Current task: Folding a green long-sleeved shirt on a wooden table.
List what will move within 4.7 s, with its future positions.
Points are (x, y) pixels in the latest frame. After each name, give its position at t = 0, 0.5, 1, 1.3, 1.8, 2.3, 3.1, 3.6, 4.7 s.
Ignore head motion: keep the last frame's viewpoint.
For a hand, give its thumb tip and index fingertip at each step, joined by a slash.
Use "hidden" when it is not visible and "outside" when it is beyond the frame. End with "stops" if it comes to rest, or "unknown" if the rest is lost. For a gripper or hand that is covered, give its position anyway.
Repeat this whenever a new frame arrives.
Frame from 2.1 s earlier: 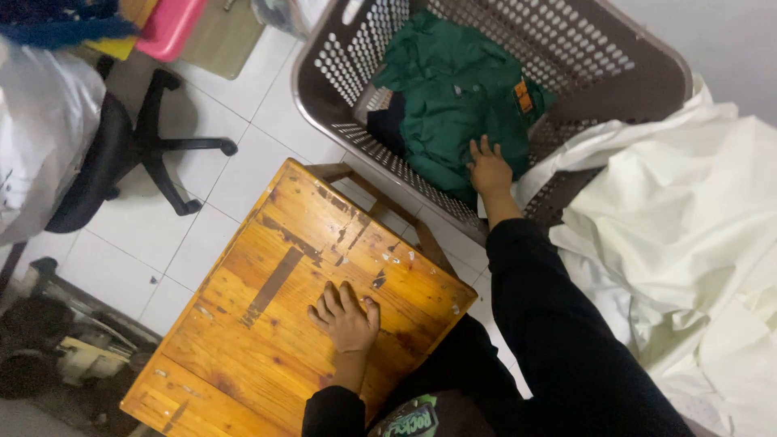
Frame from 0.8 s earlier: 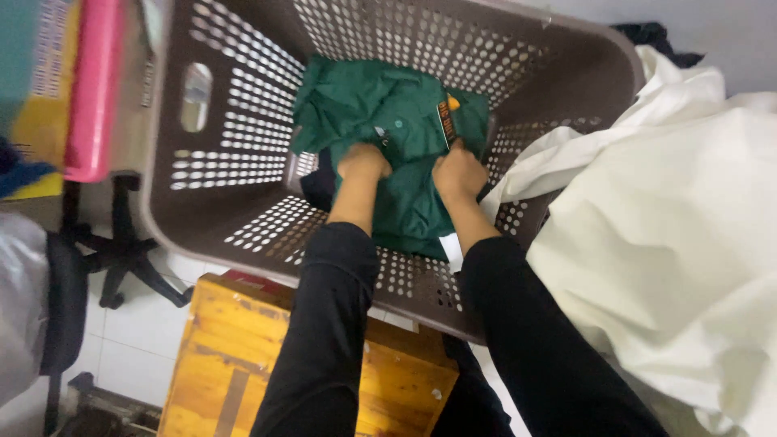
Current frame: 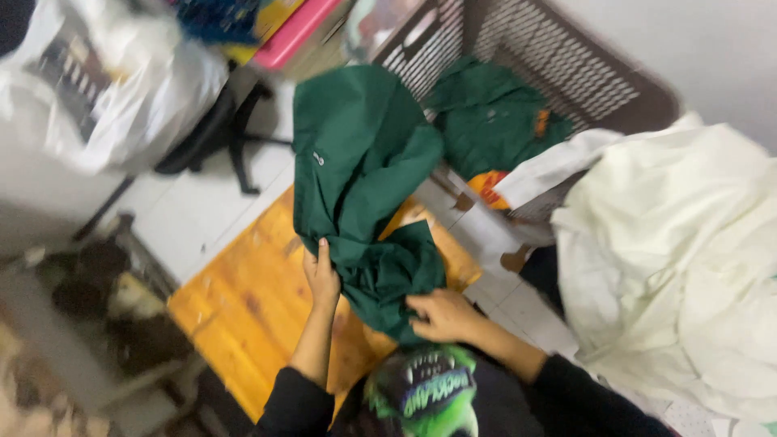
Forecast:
green shirt: (364, 206) (337, 295) (335, 338) (329, 344) (271, 345) (318, 311) (298, 316) (323, 339) (292, 325)
left hand: (317, 240)/(319, 228) (297, 340)/(271, 331) (321, 404)/(314, 408) (320, 388)/(314, 407) (299, 351)/(236, 361) (313, 355)/(302, 339) (311, 369)/(296, 348) (288, 371)/(297, 389) (181, 425)/(166, 425)
right hand: (413, 323)/(418, 315) (399, 328)/(403, 321) (408, 249)/(417, 250) (359, 274)/(359, 263) (319, 286)/(303, 274) (412, 222)/(415, 220) (381, 278)/(368, 256) (426, 291)/(453, 264) (416, 207)/(414, 204)

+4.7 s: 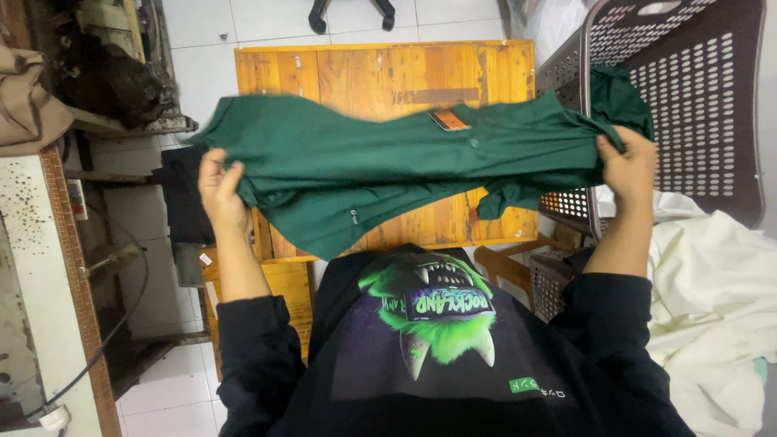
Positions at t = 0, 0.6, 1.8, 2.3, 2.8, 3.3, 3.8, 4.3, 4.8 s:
green shirt: (407, 158) (412, 198) (387, 128) (411, 143) (396, 187) (382, 155) (385, 137) (386, 122) (384, 124)
left hand: (239, 167)/(224, 156) (397, 212)/(410, 183) (363, 174)/(354, 169) (355, 166)/(355, 155) (362, 236)/(370, 224) (269, 131)/(246, 128) (327, 192)/(308, 161) (359, 232)/(351, 195) (286, 219)/(237, 213)
right hand: (600, 139)/(599, 135) (491, 171)/(488, 154) (395, 219)/(395, 202) (463, 195)/(459, 177) (509, 219)/(498, 185) (502, 110)/(530, 75) (483, 167)/(482, 140) (486, 163)/(502, 134) (523, 144)/(528, 146)

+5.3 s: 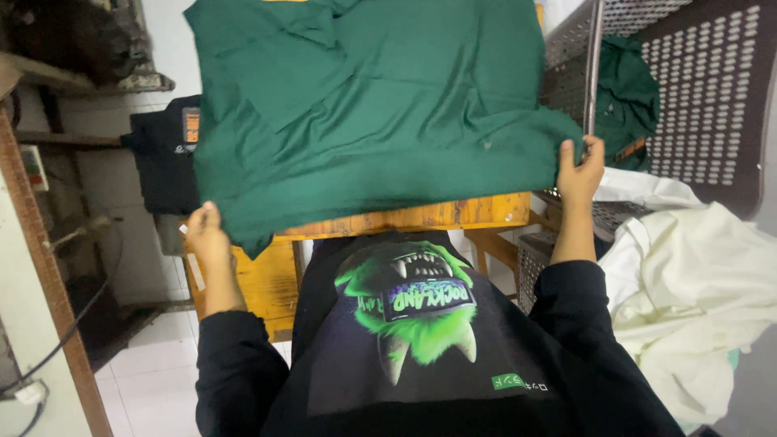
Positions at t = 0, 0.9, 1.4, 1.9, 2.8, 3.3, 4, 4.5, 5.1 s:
green shirt: (379, 109) (386, 134) (389, 127) (381, 129) (384, 83) (378, 89) (384, 115) (377, 115) (382, 126)
left hand: (209, 204)/(213, 207) (267, 211)/(251, 188) (240, 214)/(196, 210) (229, 226)/(197, 219) (325, 113)/(308, 67) (253, 181)/(208, 180) (208, 253)/(209, 233) (240, 203)/(208, 202) (229, 239)/(214, 243)
right hand: (569, 143)/(583, 140) (570, 192)/(568, 191) (545, 223)/(567, 209) (516, 211)/(530, 220) (476, 82)/(488, 52) (515, 158)/(548, 143) (579, 117)/(576, 126) (505, 179)/(524, 153) (536, 198)/(540, 196)

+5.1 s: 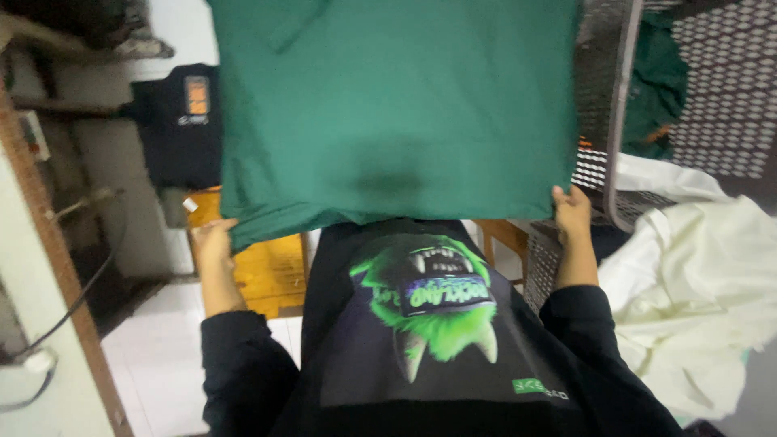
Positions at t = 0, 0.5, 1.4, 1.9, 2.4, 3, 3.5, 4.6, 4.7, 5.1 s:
green shirt: (398, 103) (405, 108) (387, 105) (389, 113) (392, 114) (391, 77) (395, 65) (397, 74) (401, 78) (403, 83)
left hand: (235, 218)/(219, 221) (234, 199)/(222, 205) (226, 207)/(224, 206) (228, 223)/(233, 231) (252, 237)/(250, 229) (206, 109)/(206, 115) (267, 157)/(231, 146) (224, 146)/(217, 141) (231, 149)/(225, 142) (219, 152)/(218, 152)
right hand: (554, 186)/(558, 184) (561, 189)/(561, 186) (555, 215)/(554, 218) (541, 234)/(548, 215) (565, 220)/(558, 212) (596, 118)/(590, 106) (552, 124)/(583, 104) (563, 137)/(565, 136) (564, 135)/(558, 141) (580, 143)/(576, 138)

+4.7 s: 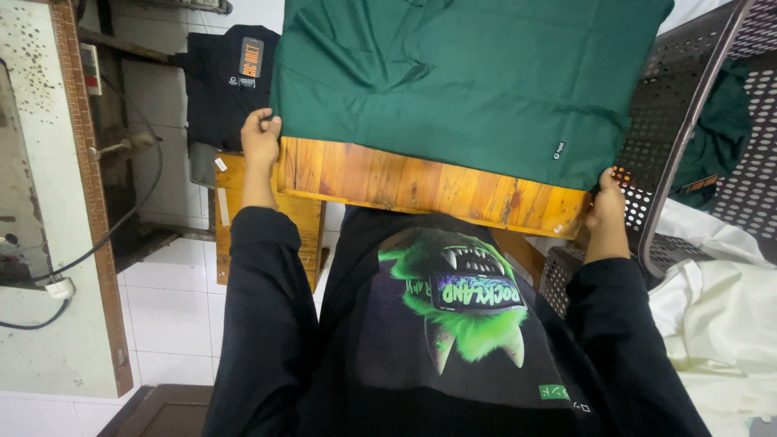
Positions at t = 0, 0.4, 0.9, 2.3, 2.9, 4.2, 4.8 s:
left hand: (277, 119)/(272, 111) (264, 120)/(263, 120) (232, 109)/(234, 106) (395, 168)/(413, 150) (388, 166)/(390, 136) (341, 57)/(315, 30) (345, 58)/(333, 36)
right hand: (612, 166)/(602, 171) (628, 179)/(623, 172) (630, 188)/(646, 187) (594, 126)/(600, 125) (563, 155)/(590, 136) (407, 74)/(427, 57) (416, 71)/(436, 77)

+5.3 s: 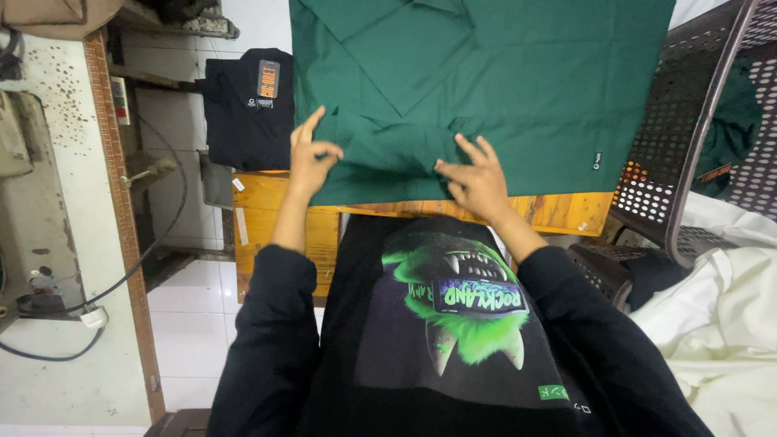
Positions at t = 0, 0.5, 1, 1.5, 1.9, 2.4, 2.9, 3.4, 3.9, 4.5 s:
green shirt: (474, 95) (473, 92) (475, 87) (473, 92) (473, 93) (475, 88) (474, 97) (478, 107) (480, 108) (492, 92)
left hand: (333, 155)/(340, 154) (353, 140)/(341, 111) (341, 90)/(336, 82) (372, 179)/(372, 168) (389, 163)/(388, 136) (385, 156)/(372, 118) (350, 172)/(343, 141) (356, 177)/(349, 146) (395, 130)/(391, 109) (443, 94)/(448, 60)
right hand: (452, 180)/(437, 169) (448, 147)/(450, 133) (447, 109)/(458, 98) (432, 192)/(438, 169) (432, 158)/(431, 129) (440, 153)/(451, 113) (523, 196)/(557, 174) (566, 204)/(595, 185) (611, 149)/(619, 163) (678, 13)/outside

